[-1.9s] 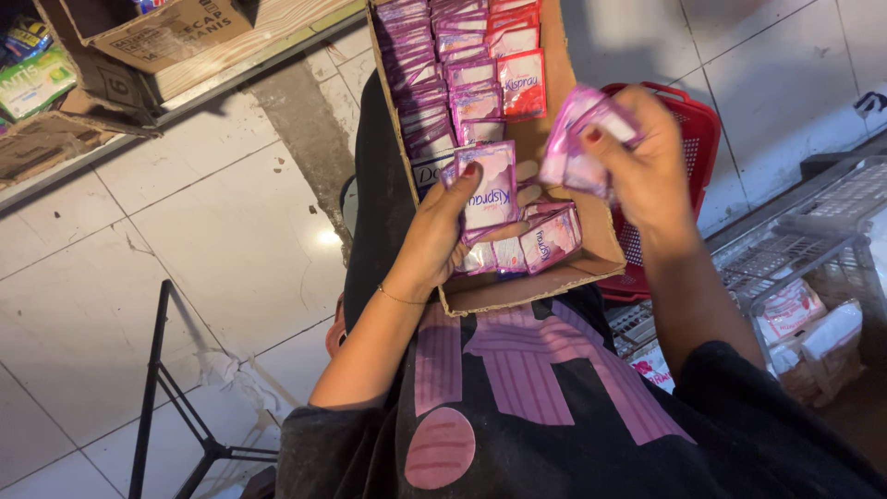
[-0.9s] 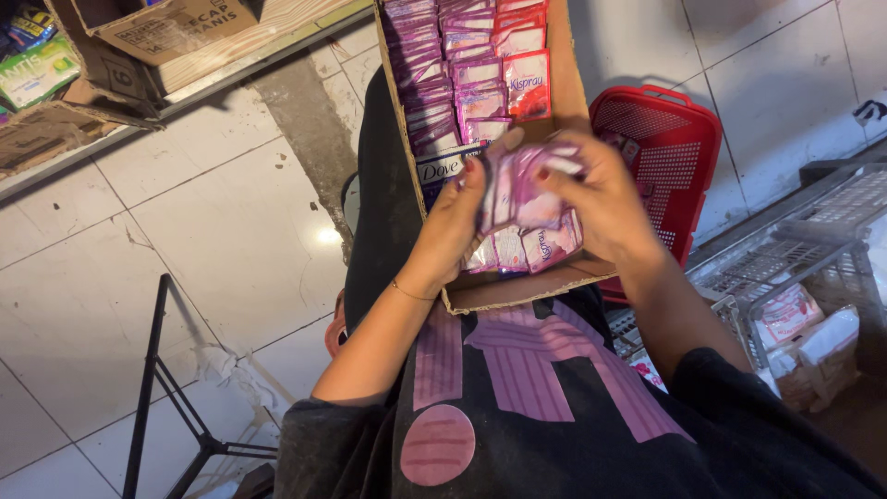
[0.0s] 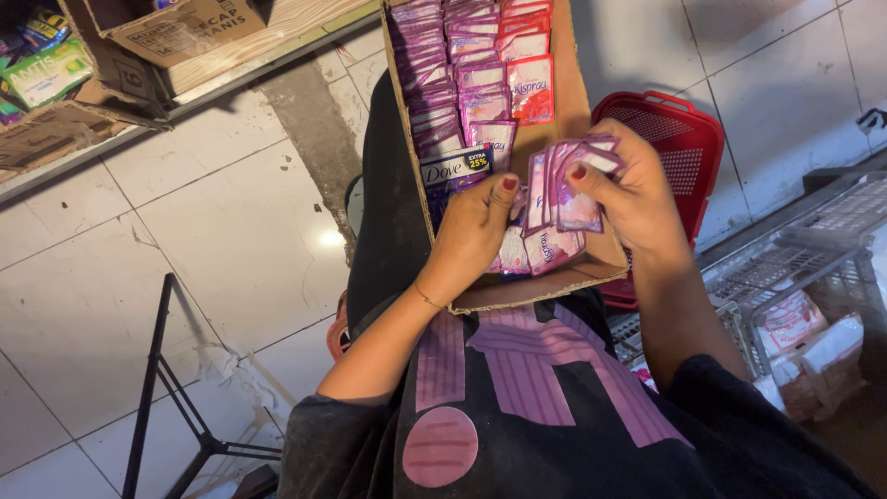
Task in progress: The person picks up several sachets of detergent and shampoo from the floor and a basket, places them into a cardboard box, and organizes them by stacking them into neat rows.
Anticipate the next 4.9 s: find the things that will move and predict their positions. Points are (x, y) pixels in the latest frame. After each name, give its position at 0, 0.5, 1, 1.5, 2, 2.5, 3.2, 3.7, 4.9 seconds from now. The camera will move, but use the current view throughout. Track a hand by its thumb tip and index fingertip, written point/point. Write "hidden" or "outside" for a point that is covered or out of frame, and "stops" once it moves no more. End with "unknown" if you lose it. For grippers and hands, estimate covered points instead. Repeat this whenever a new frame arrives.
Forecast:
thick stack of pink Kispray sachets: (571, 186) (560, 202) (602, 169) (552, 210) (589, 183) (563, 194) (533, 210) (548, 236) (489, 150)
few pink Kispray sachets: (516, 202) (512, 205) (527, 209) (503, 184) (516, 200) (508, 199) hidden hidden hidden
left hand: (514, 178)/(519, 194) (510, 189)/(508, 209) (518, 194)/(545, 173) (517, 180)/(529, 142) (507, 179)/(532, 166) (547, 215)/(551, 190) (542, 227)/(555, 209) (543, 263)/(525, 168) (487, 214)/(482, 198)
right hand: (572, 167)/(585, 154) (565, 184)/(574, 169) (610, 152)/(621, 146) (554, 191)/(565, 179) (593, 163)/(609, 155) (569, 177)/(587, 146) (536, 273)/(581, 147) (553, 219)/(548, 195) (495, 142)/(490, 114)

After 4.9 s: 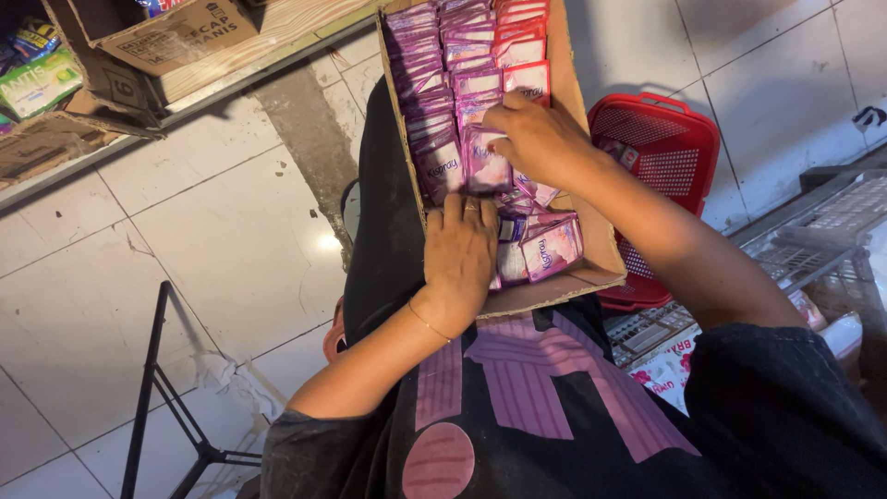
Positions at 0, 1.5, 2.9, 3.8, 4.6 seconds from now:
small bunch of pink Kispray sachets: (552, 248) (539, 260) (554, 229) (545, 198) (557, 130)
left hand: (484, 224)/(480, 207) (483, 192)/(504, 150) (494, 189)/(539, 210) (493, 163)/(549, 182) (519, 234)/(526, 189)
right hand: (491, 151)/(487, 123) (555, 258)/(525, 241) (556, 211)/(549, 200) (570, 184)/(554, 124) (561, 110)/(557, 93)

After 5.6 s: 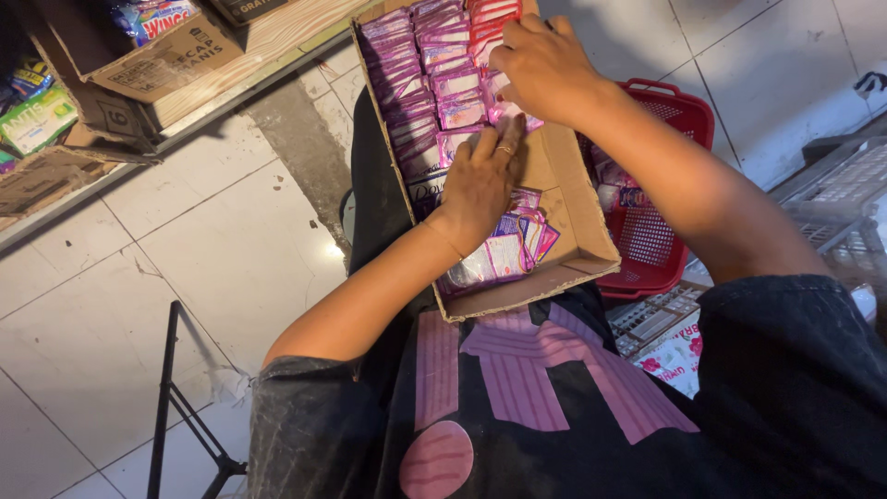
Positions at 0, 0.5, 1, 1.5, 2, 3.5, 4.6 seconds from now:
bunch of pink Kispray sachets: (502, 255) (502, 255) (491, 257) (471, 226) (472, 206) (488, 189) (532, 162)
blue Aulia sachets: hidden (492, 222) (491, 234) (468, 198) (425, 170) (425, 187) (469, 188)
left hand: (501, 182)/(510, 145) (479, 175)/(483, 152) (474, 200)/(475, 154) (459, 195)/(505, 175) (449, 185)/(496, 176) (461, 194)/(474, 185) (465, 184)/(487, 173)
right hand: (503, 97)/(500, 68) (521, 210)/(524, 166) (509, 259)/(497, 217) (501, 285)/(494, 212) (555, 205)/(544, 186) (508, 186)/(509, 175) (556, 157)/(548, 129)

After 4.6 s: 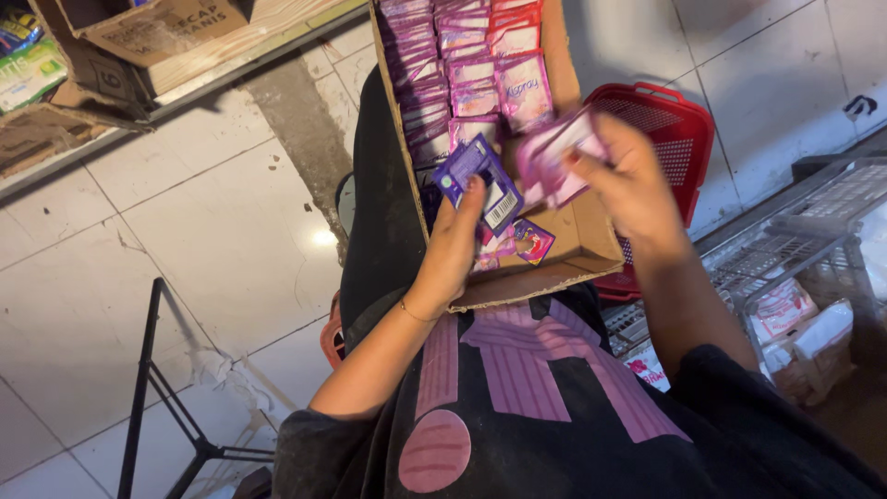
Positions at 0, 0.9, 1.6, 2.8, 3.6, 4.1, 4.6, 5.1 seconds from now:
bunch of pink Kispray sachets: (557, 158) (593, 150) (575, 128) (496, 154) (539, 218) (528, 122) (528, 120) (533, 126)
blue Aulia sachets: (478, 183) (458, 61) (449, 71) stops
left hand: (475, 179)/(495, 168) (469, 74)/(449, 36) (516, 201)/(516, 179) (504, 150)/(518, 141) (566, 265)/(515, 144) (519, 203)/(541, 168) (510, 200)/(528, 170) (476, 203)/(475, 199)
right hand: (569, 156)/(562, 127) (605, 146)/(596, 116) (602, 119)/(589, 97) (503, 214)/(554, 102) (546, 214)/(532, 198) (530, 103)/(528, 99) (526, 100)/(523, 74) (530, 235)/(525, 206)

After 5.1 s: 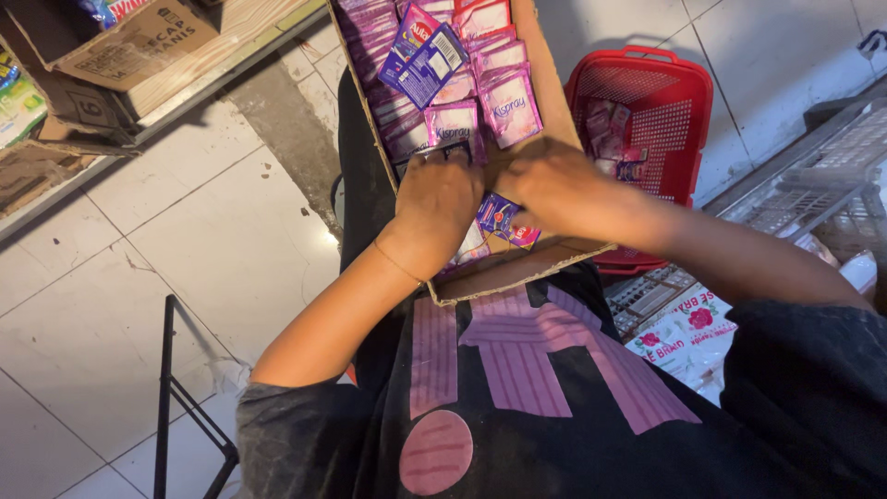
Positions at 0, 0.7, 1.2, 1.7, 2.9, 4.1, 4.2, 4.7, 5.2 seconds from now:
open cardboard box: (468, 132) (468, 132) (468, 132) (468, 132) (468, 132) (512, 89) (511, 89) (491, 100) (504, 86)
Dove and purple sachet bundle: (424, 177) (424, 177) (432, 192) (506, 126) (512, 41) stops
stack of pink Kispray sachets: hidden hidden hidden hidden hidden (627, 140) (627, 140) (627, 126) (621, 158)
left hand: (463, 192)/(462, 187) (473, 242)/(476, 237) (471, 264)/(476, 246) (502, 274)/(475, 247) (417, 150)/(425, 134) (578, 194)/(596, 168) (562, 187)/(580, 164) (533, 191)/(550, 169) (548, 173)/(575, 147)
right hand: (520, 220)/(513, 191) (501, 210)/(486, 177) (460, 204)/(438, 154) (517, 138)/(509, 93) (485, 155)/(455, 134) (619, 178)/(624, 153) (614, 194)/(645, 142) (609, 128)/(609, 97) (609, 163)/(615, 162)

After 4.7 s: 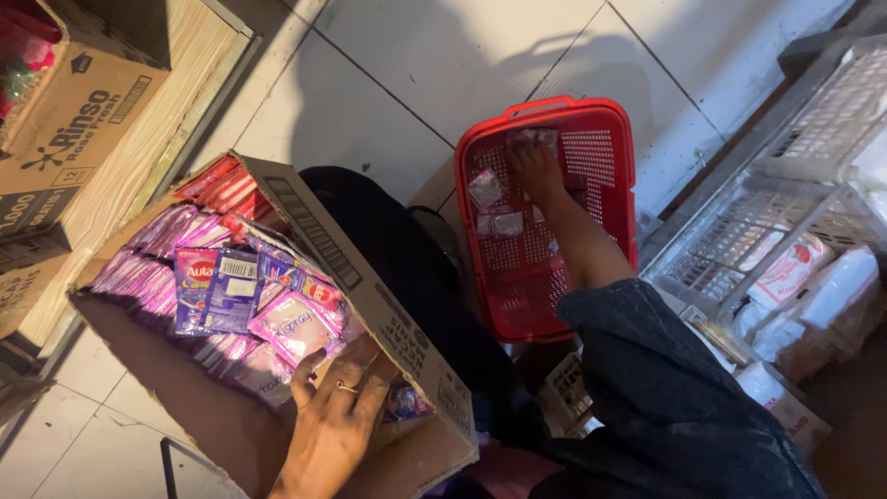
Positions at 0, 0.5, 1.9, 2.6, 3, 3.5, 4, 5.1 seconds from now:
open cardboard box: (277, 347) (271, 349) (207, 483) stops
stack of pink Kispray sachets: (534, 159) (541, 191) (269, 445) (287, 444) (291, 443) (329, 484) (314, 456) (329, 474)
left hand: (374, 397)/(382, 371) (373, 391)/(389, 359) (236, 457)/(268, 405) (340, 451)/(309, 387) (342, 447)/(290, 387) (352, 493)/(361, 463) (328, 446)/(349, 402) (305, 498)/(304, 421)
right hand: (515, 167)/(502, 136) (530, 202)/(537, 197) outside/(190, 498) outside/(250, 489) outside/(278, 489) (304, 491)/(282, 475) outside/(226, 467) (315, 459)/(298, 429)

